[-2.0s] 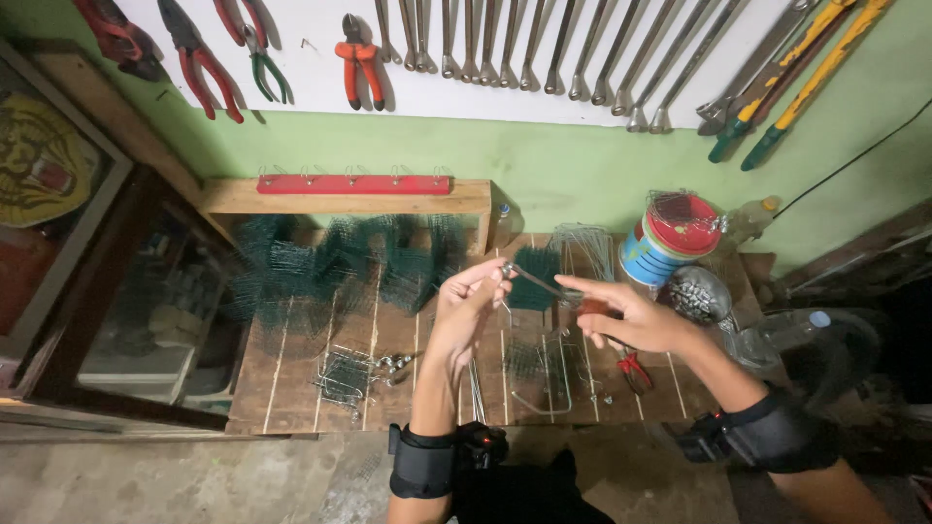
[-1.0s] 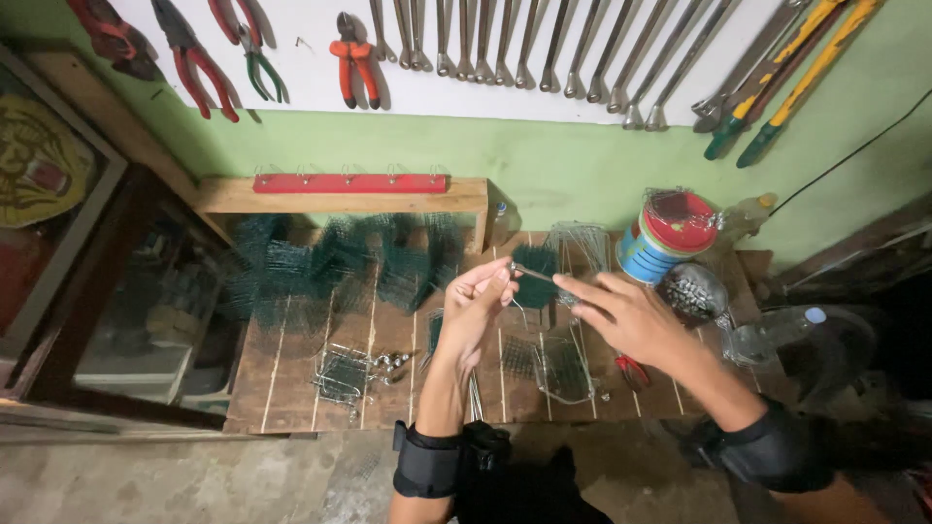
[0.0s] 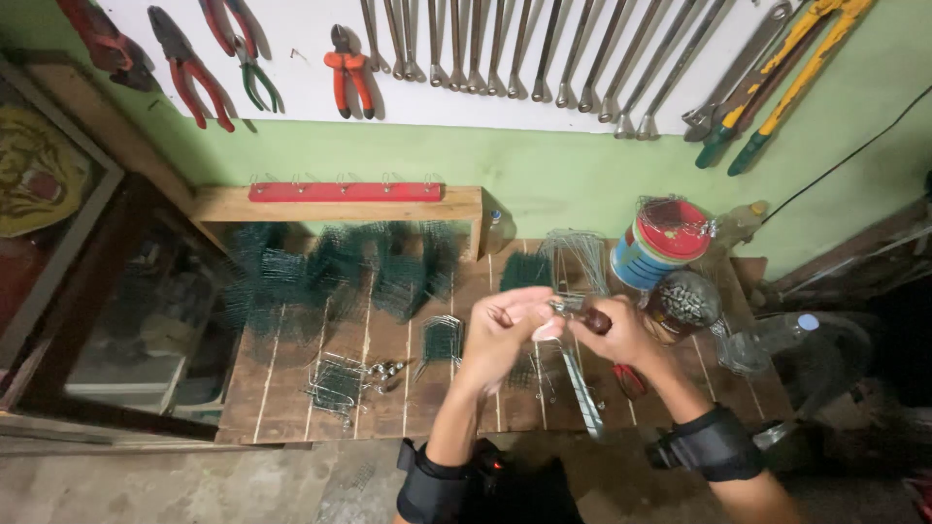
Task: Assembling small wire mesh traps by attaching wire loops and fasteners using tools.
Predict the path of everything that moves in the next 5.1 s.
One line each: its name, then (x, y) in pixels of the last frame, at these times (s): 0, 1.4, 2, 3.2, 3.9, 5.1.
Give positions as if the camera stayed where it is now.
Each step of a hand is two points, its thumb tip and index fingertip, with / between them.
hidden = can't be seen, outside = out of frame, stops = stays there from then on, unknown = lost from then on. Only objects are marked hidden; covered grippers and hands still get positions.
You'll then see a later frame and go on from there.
orange-handled screwdriver: (585, 314) (560, 364) stops
wire-framed mesh trap door: (574, 376) (588, 359) (699, 288) (694, 304) (679, 267) (585, 280)
left hand: (546, 311)/(552, 292) (584, 316)/(582, 301) (625, 321)/(623, 301) (609, 322)/(606, 320) (625, 331)/(617, 296) (551, 320)/(528, 283)
right hand: (571, 325)/(580, 319) (563, 329)/(551, 322) (668, 280)/(651, 263) (641, 306)/(634, 285) (647, 302)/(651, 269) (582, 290)/(584, 264)

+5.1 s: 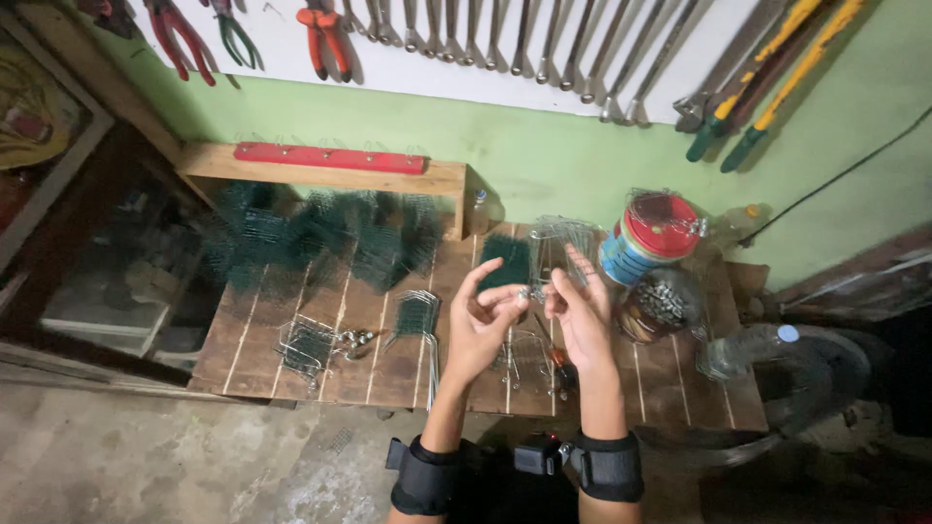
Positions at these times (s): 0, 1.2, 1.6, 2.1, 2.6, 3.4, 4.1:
wire-framed mesh trap door: (562, 265) (506, 338) (530, 357) (526, 345) stops
left hand: (519, 303)/(502, 262) (488, 352)/(486, 341) (526, 383)/(515, 372) (530, 370)/(506, 349) (517, 366)/(501, 338) (513, 363)/(494, 335) (523, 361)/(515, 340)
right hand: (559, 275)/(568, 248) (522, 357)/(525, 340) (545, 366)/(546, 352) (540, 350)/(543, 345) (541, 355)/(542, 342) (545, 344)/(542, 336) (550, 362)/(547, 337)

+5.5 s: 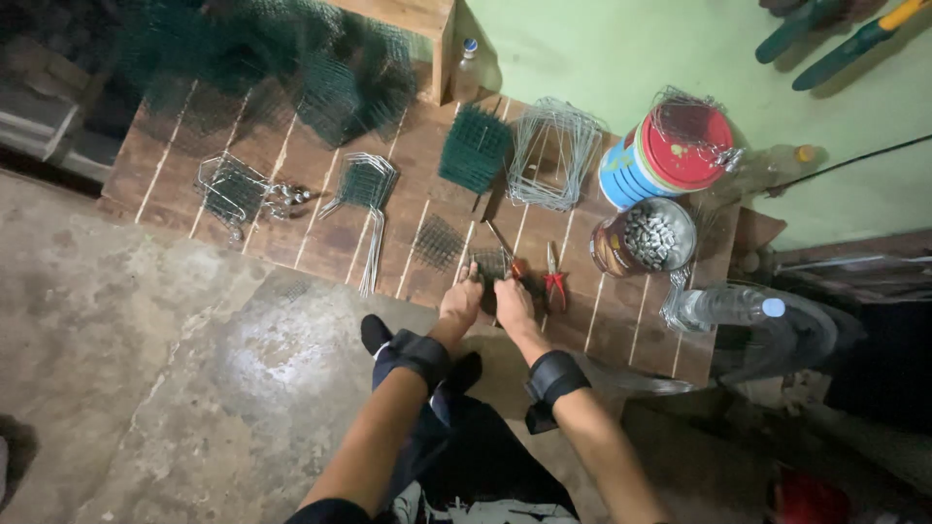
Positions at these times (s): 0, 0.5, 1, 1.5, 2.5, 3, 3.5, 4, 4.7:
wire-framed mesh trap door: (489, 272) (497, 264) (495, 260) (484, 259) (460, 273) (482, 278) (476, 306) stops
left hand: (471, 293)/(477, 275) (480, 292)/(483, 265) (485, 293)/(483, 262) (481, 294)/(479, 270) (461, 307)/(462, 286) (473, 301)/(462, 273) (416, 261)/(415, 252) (539, 323)/(554, 316) (550, 337)/(553, 327)
right hand: (501, 289)/(499, 291) (501, 283)/(505, 286) (496, 290)/(496, 280) (490, 293)/(491, 288) (466, 313)/(474, 286) (483, 300)/(484, 292) (569, 344)/(566, 321) (657, 353)/(664, 340) (670, 330)/(670, 329)

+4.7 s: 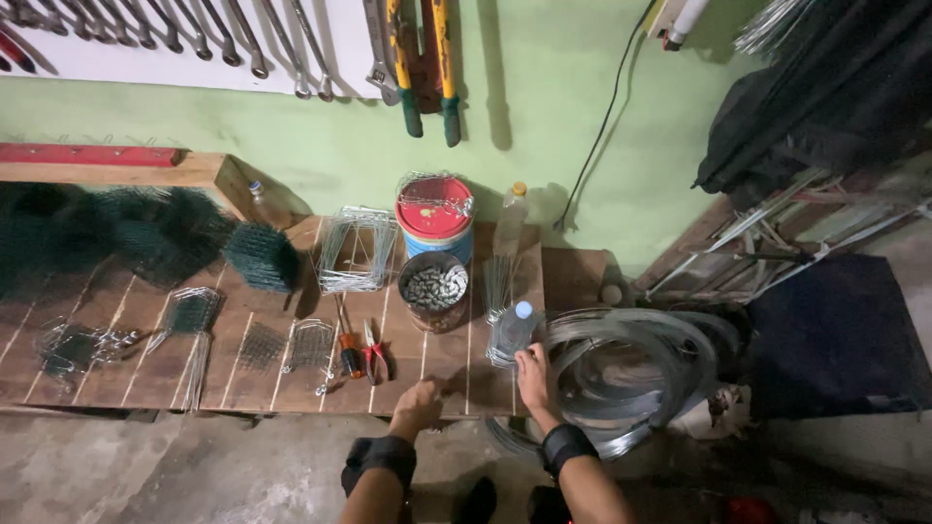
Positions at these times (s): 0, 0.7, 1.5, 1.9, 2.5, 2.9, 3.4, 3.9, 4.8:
bent wire frame with long tail: hidden (504, 351) (493, 289) (446, 278) (329, 269) (289, 252) (287, 251) (293, 250) (178, 223)
left hand: (439, 400)/(441, 391) (433, 395)/(439, 375) (491, 313)/(496, 293) (424, 296)/(431, 271) (290, 282)/(304, 262) (261, 284)/(273, 265) (260, 284)/(271, 264) (270, 282)/(279, 265) (154, 233)/(163, 215)
right hand: (517, 355)/(518, 354) (517, 345)/(518, 341) (559, 297)/(559, 321) (490, 284)/(493, 266) (360, 281)/(357, 257) (315, 284)/(310, 261) (310, 283)/(303, 263) (316, 276)/(309, 259) (259, 229)/(270, 216)

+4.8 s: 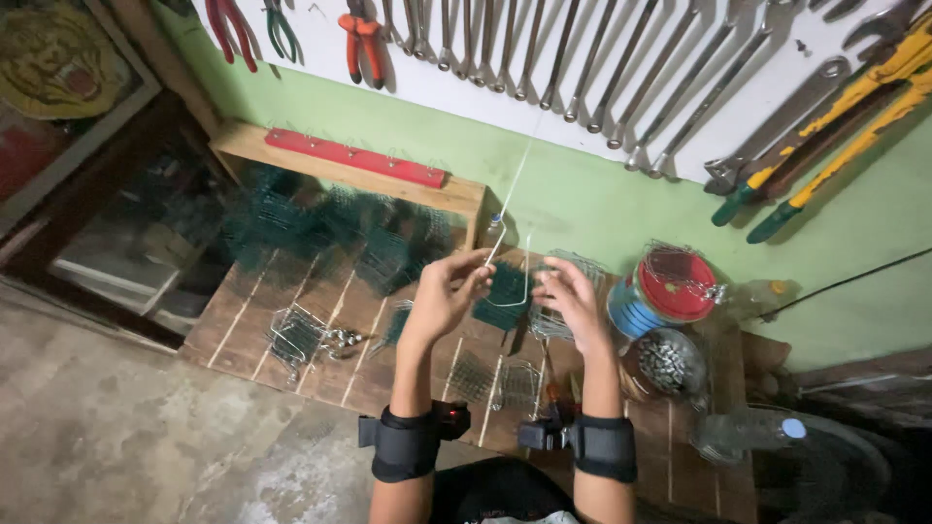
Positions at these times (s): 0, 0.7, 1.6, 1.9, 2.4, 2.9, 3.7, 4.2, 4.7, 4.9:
bent wire frame with long tail: (507, 266) (447, 257) (444, 253) (443, 256) (459, 236) (478, 249) (506, 286) (540, 299) stops
small green mesh piece: hidden hidden (527, 272) (534, 266) (548, 211) (503, 243) (510, 287) (541, 304) (542, 319) (541, 322)
left hand: (485, 272)/(489, 252) (423, 267)/(431, 247) (420, 267)/(430, 243) (416, 263)/(428, 240) (434, 236)/(443, 213) (450, 256)/(458, 234) (479, 285)/(498, 260) (503, 305)/(527, 280) (517, 308)/(525, 296) (518, 307)/(524, 297)
right hand: (547, 277)/(546, 261) (503, 309)/(527, 249) (530, 286)/(533, 258) (539, 270)/(540, 253) (563, 250)/(564, 241) (519, 287)/(513, 277) (528, 305)/(547, 271) (558, 319)/(560, 294) (569, 325)/(565, 309) (572, 325)/(568, 313)

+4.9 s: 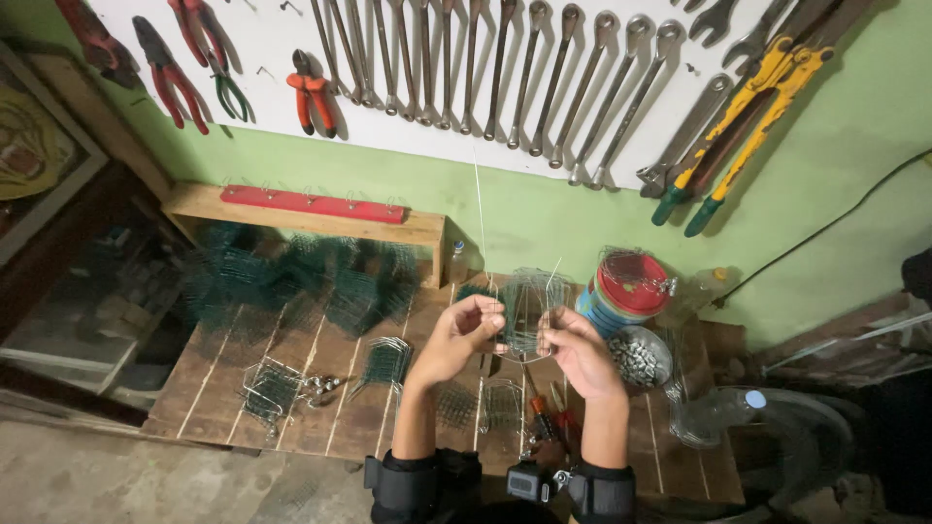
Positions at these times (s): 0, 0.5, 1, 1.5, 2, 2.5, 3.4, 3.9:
bent wire frame with long tail: (520, 317) (528, 328) (528, 334) (524, 335) (524, 335) (526, 337) (530, 342) (534, 342)
small green mesh piece: (521, 333) (526, 339) (529, 342) (524, 344) (522, 342) (525, 344) (527, 348) (535, 346)
left hand: (498, 322)/(502, 312) (505, 329)/(507, 321) (507, 337)/(506, 324) (500, 336)/(499, 322) (498, 330)/(497, 322) (502, 334)/(496, 325) (510, 337)/(501, 334) (515, 339)/(507, 333)
right hand: (551, 332)/(545, 321) (564, 332)/(557, 328) (560, 338)/(556, 336) (552, 338)/(552, 336) (548, 338)/(548, 336) (550, 338)/(549, 335) (551, 351)/(550, 335) (572, 340)/(569, 326)

